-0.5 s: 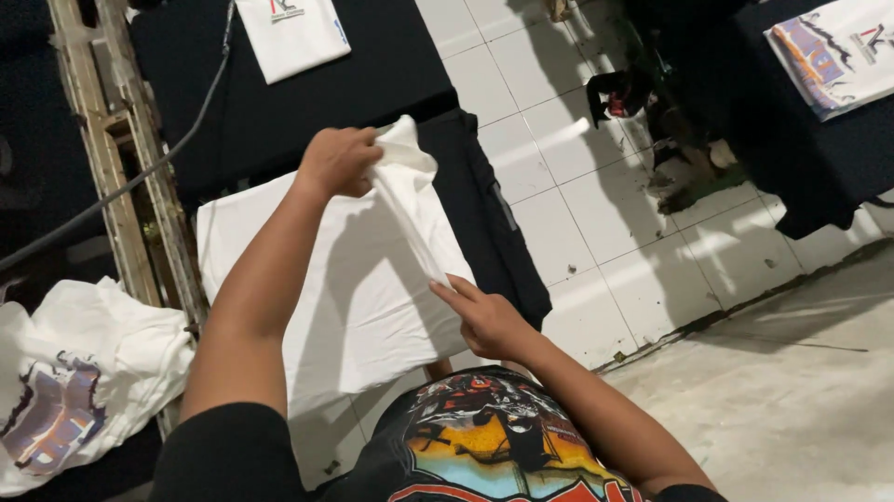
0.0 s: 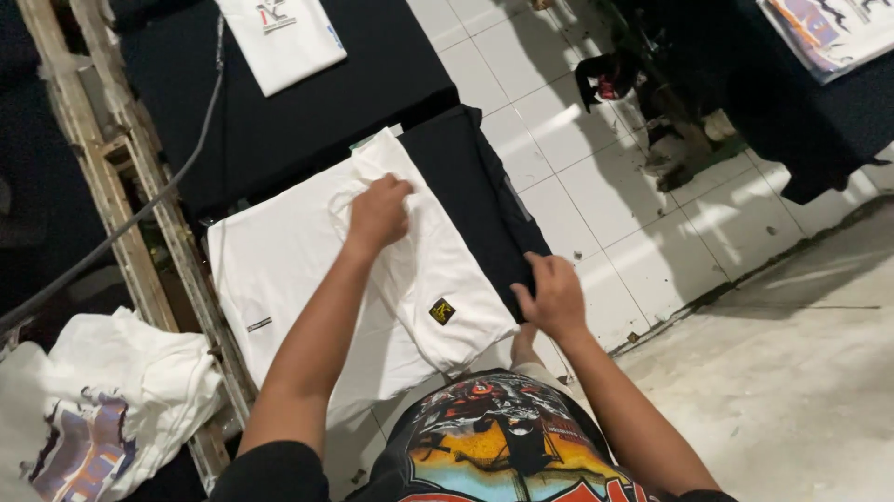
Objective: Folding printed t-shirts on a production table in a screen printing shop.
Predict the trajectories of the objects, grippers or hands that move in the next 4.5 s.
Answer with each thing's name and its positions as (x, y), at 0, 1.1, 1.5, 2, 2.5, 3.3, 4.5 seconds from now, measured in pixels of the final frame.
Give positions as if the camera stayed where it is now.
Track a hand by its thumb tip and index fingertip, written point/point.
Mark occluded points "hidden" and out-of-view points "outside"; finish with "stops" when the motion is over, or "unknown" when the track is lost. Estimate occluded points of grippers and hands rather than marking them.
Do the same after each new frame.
left hand: (401, 219)/(409, 194) (487, 127)/(481, 95) (539, 219)/(508, 175) (489, 228)/(482, 201) (405, 278)/(386, 250) (417, 278)/(383, 249) (361, 202)/(359, 175)
right hand: (513, 283)/(528, 253) (571, 286)/(572, 258) (572, 312)/(572, 305) (503, 298)/(506, 256) (546, 270)/(570, 246) (458, 159)/(452, 127) (448, 368)/(424, 348)

